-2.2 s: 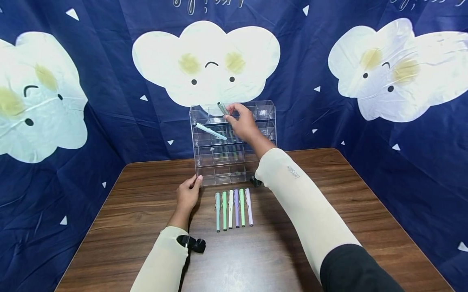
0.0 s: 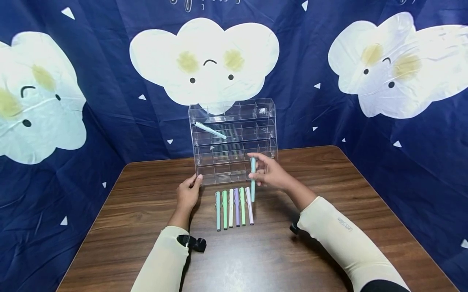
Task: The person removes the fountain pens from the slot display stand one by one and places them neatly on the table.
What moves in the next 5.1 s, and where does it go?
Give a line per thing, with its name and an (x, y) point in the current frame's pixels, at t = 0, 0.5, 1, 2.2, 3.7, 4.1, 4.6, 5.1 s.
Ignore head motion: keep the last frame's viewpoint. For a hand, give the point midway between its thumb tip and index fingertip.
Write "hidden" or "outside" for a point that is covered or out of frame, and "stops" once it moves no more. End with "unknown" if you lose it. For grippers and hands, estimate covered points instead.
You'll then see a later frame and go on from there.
teal fountain pen: (253, 179) (258, 191) (259, 201) (257, 205) stops
right hand: (242, 166) (246, 180) (247, 189) (246, 195) (244, 189) (240, 173) (227, 151) (212, 130)

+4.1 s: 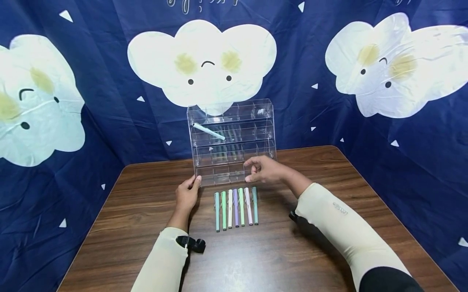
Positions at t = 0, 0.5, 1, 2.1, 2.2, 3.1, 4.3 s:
bluish-white fountain pen: (208, 131) (208, 131) (208, 131) (207, 131) (207, 131) (207, 129) (209, 108)
right hand: (239, 174) (225, 152) (210, 131) (201, 130) (200, 131) (197, 131) (202, 112)

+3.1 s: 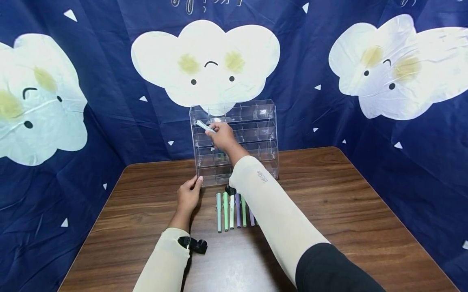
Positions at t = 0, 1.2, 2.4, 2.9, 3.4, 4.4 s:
bluish-white fountain pen: (209, 130) (212, 109) (225, 154) (238, 168) (253, 184) (265, 203)
right hand: (200, 131) (205, 112) (212, 140) (229, 154) (242, 171) (256, 191)

